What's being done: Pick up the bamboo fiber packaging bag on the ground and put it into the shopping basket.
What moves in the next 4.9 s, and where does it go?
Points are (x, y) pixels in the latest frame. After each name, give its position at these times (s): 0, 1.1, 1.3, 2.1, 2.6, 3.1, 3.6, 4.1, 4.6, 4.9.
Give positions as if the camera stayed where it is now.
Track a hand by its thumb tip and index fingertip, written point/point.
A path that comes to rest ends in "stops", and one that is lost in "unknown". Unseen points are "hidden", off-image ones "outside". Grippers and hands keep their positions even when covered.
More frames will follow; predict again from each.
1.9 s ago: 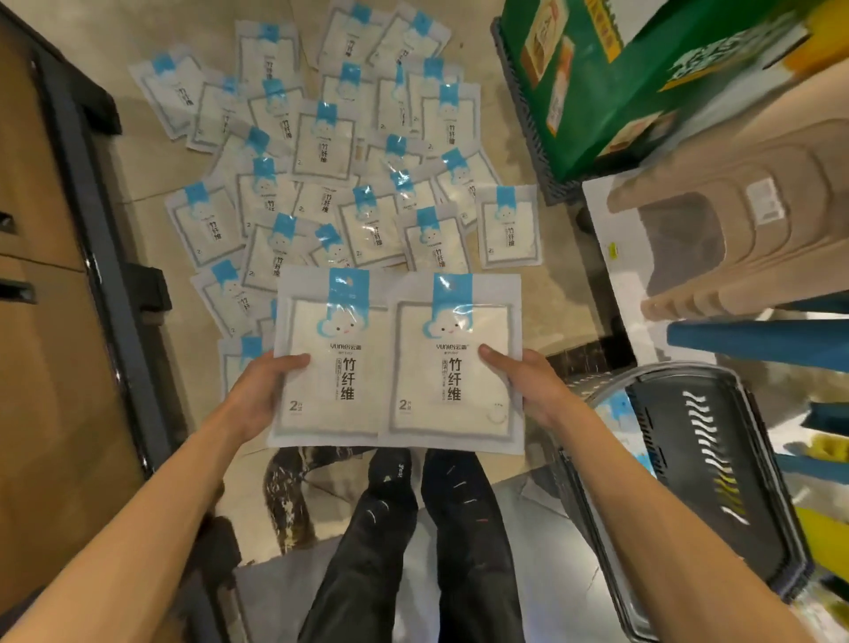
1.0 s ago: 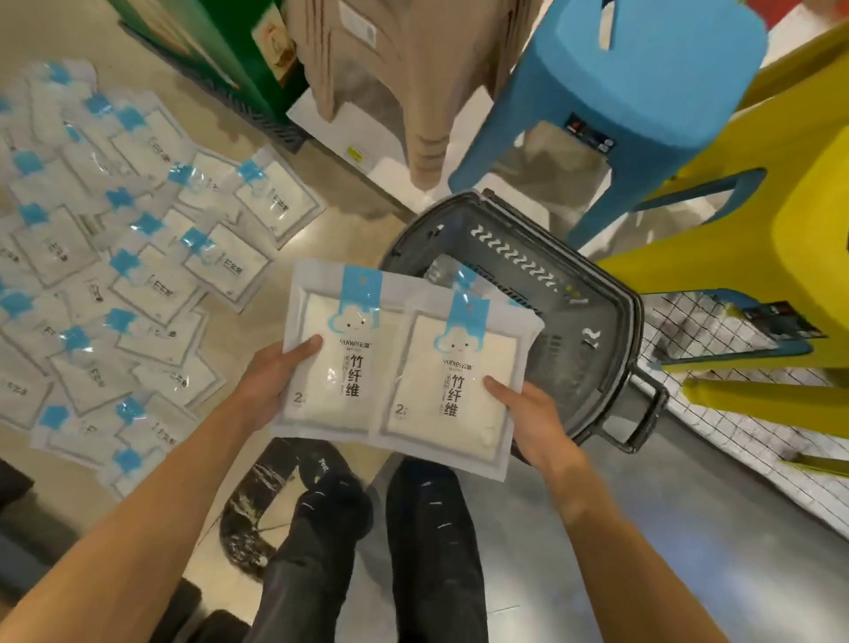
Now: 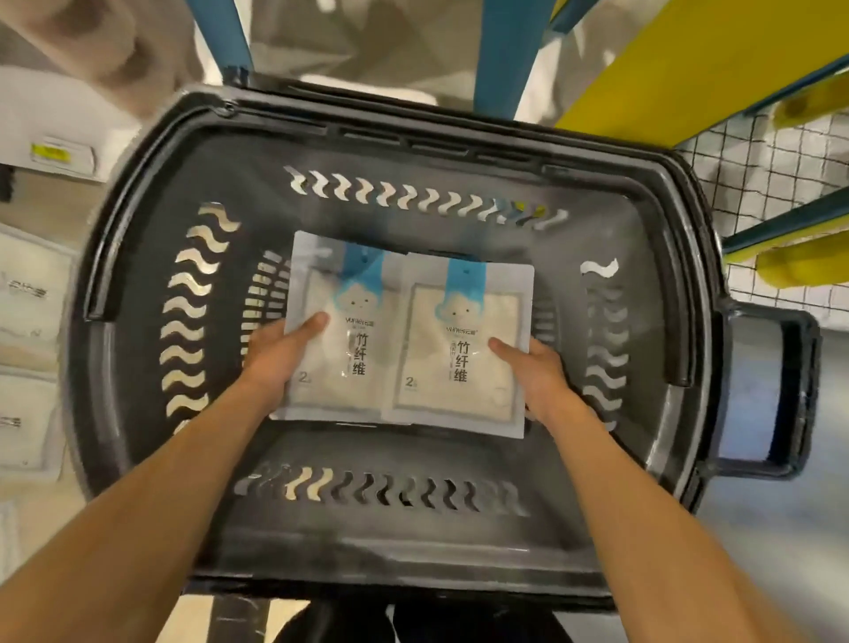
white and blue bamboo fiber bag: (345, 331) (351, 323) (330, 357) stops
left hand: (327, 316)/(318, 328) (323, 333)/(286, 316) (320, 358)/(300, 318) unknown
right hand: (489, 341)/(493, 337) (488, 351)/(510, 335) (484, 348)/(496, 317) unknown

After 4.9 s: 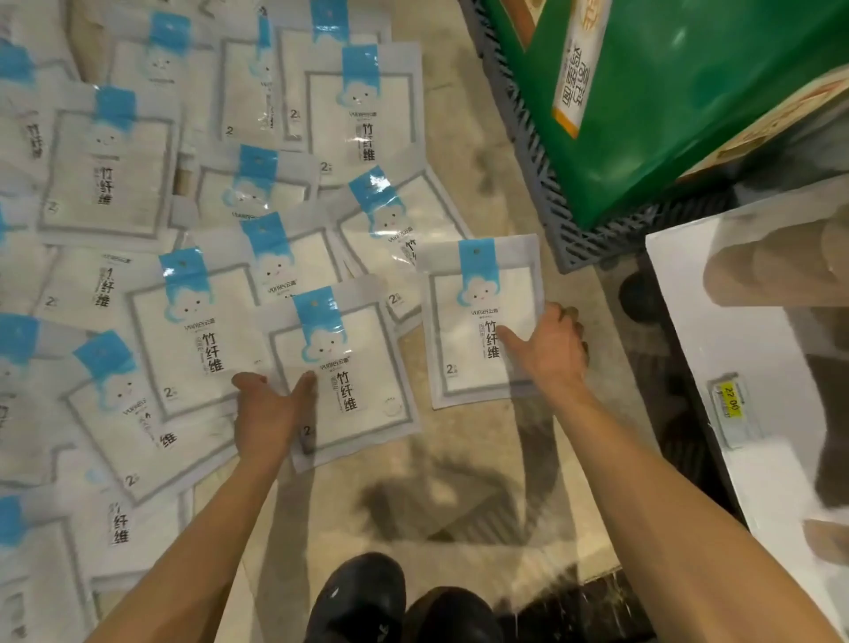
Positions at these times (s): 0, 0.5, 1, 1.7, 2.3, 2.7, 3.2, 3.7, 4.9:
white and blue bamboo fiber bag: (338, 371) (345, 374) (269, 449) hidden hidden hidden outside outside outside
white and blue bamboo fiber bag: (483, 320) (487, 320) (549, 366) hidden hidden hidden outside outside outside
left hand: (314, 376)/(262, 384) (315, 372)/(304, 371) (179, 434)/(189, 425) unknown
right hand: (497, 329)/(548, 315) (500, 325)/(518, 318) (593, 388)/(596, 360) unknown

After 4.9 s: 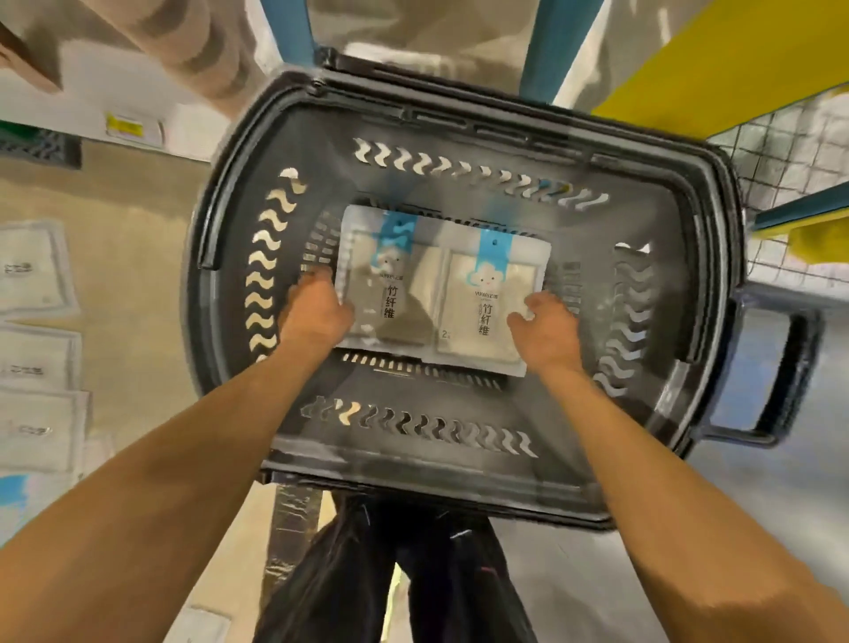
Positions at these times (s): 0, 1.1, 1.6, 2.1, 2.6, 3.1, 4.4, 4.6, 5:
white and blue bamboo fiber bag: (173, 635) (173, 635) (173, 635) (173, 635) (173, 635) (173, 635) outside outside outside
white and blue bamboo fiber bag: (135, 572) (135, 572) (135, 572) (135, 572) (135, 572) (135, 572) (114, 595) outside outside
left hand: (347, 304)/(325, 277) outside outside outside outside outside outside outside outside
right hand: (514, 315)/(527, 302) outside outside outside outside (123, 580)/(116, 558) (111, 601)/(106, 580) outside/(42, 642) outside

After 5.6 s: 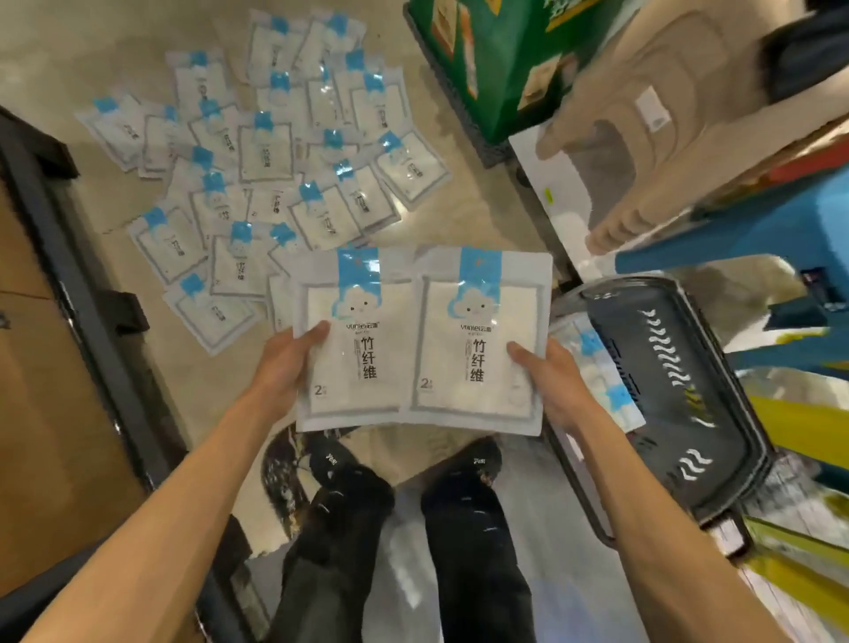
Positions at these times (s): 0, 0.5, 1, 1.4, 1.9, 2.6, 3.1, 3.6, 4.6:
white and blue bamboo fiber bag: (358, 339) (564, 373) (623, 398) (622, 376) (577, 362) (566, 359) (576, 370) stops
white and blue bamboo fiber bag: (479, 341) (629, 420) (666, 461) (643, 439) (600, 417) (594, 418) (586, 419) stops
left hand: (328, 327)/(333, 326) (528, 342)/(526, 340) (600, 367)/(597, 369) (611, 353)/(608, 352) (588, 346)/(557, 334) (564, 343)/(552, 337) (602, 353)/(606, 336) (671, 317)/(676, 279) (266, 194)/(233, 158)
right hand: (510, 345)/(508, 337) (664, 434)/(652, 423) (695, 482)/(685, 474) (661, 454)/(649, 456) (607, 428)/(607, 432) (602, 432)/(602, 442) (647, 423)/(656, 428) (759, 381)/(779, 360) (447, 173)/(461, 133)

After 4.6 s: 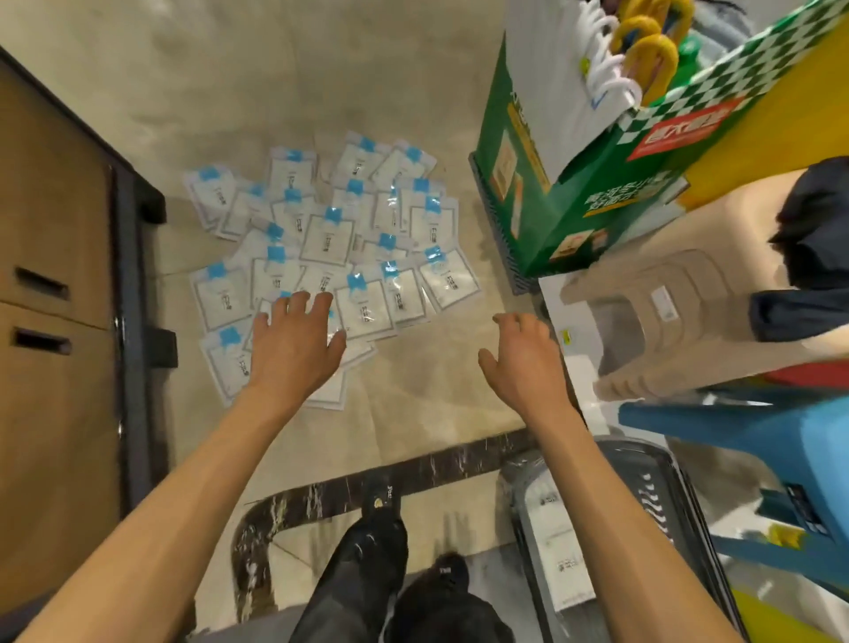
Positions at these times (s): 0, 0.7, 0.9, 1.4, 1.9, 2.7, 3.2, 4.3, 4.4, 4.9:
white and blue bamboo fiber bag: (363, 306) (363, 306) (363, 306) (363, 306) (364, 309) (358, 303) (349, 295) (460, 257) (489, 289) (639, 574)
white and blue bamboo fiber bag: (403, 293) (403, 293) (403, 293) (403, 293) (402, 294) (408, 293) (439, 282) (590, 361) (621, 421) outside
left hand: (338, 335)/(320, 300) (320, 258)/(302, 241) (332, 267)/(317, 255) (342, 297)/(330, 289) (356, 306)/(333, 308) (344, 299)/(343, 298) (330, 285)/(330, 285) (449, 212)/(453, 220) (483, 242)/(485, 251) (675, 541)/(646, 538)
right hand: (485, 350)/(502, 319) (430, 246)/(438, 229) (425, 251)/(434, 238) (416, 288)/(426, 279) (402, 295)/(424, 290) (409, 295)/(419, 294) (449, 282)/(457, 281) (635, 386)/(635, 383) (677, 459)/(670, 450) outside

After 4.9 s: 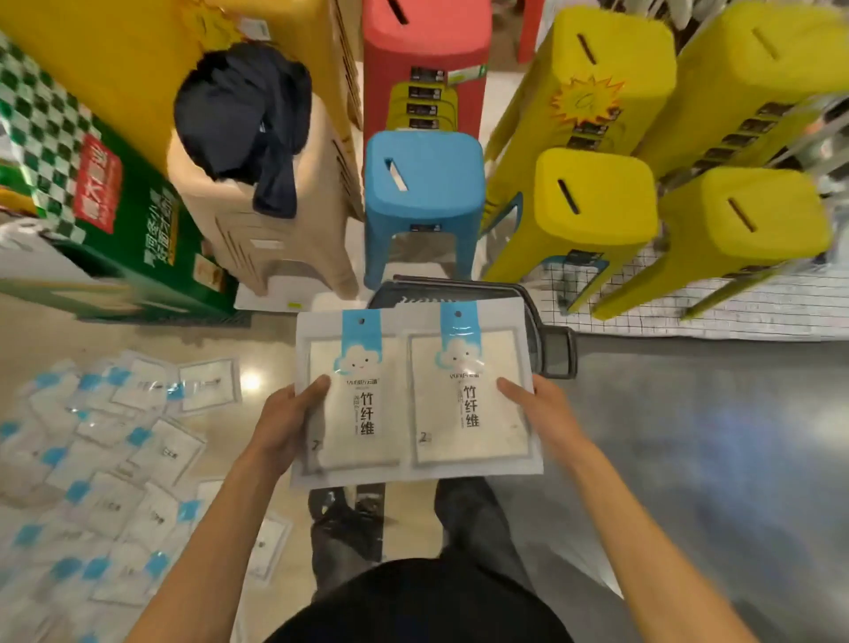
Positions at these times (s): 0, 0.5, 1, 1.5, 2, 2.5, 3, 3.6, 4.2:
white and blue bamboo fiber bag: (356, 398) (432, 356) (424, 354) (416, 356) stops
white and blue bamboo fiber bag: (468, 388) (513, 358) (481, 361) (467, 359) stops
left hand: (329, 378)/(335, 386) (406, 350)/(405, 355) (412, 347)/(410, 350) (406, 345)/(390, 353) (399, 349)/(389, 355) (404, 345)/(393, 342) (359, 324)/(335, 309) (114, 549)/(48, 563) outside
right hand: (500, 379)/(497, 375) (536, 353)/(534, 353) (493, 350)/(500, 358) (474, 351)/(483, 357) (477, 357)/(484, 358) (475, 344)/(481, 332) (454, 294)/(453, 275) (242, 351)/(224, 320) (44, 487)/(19, 451)

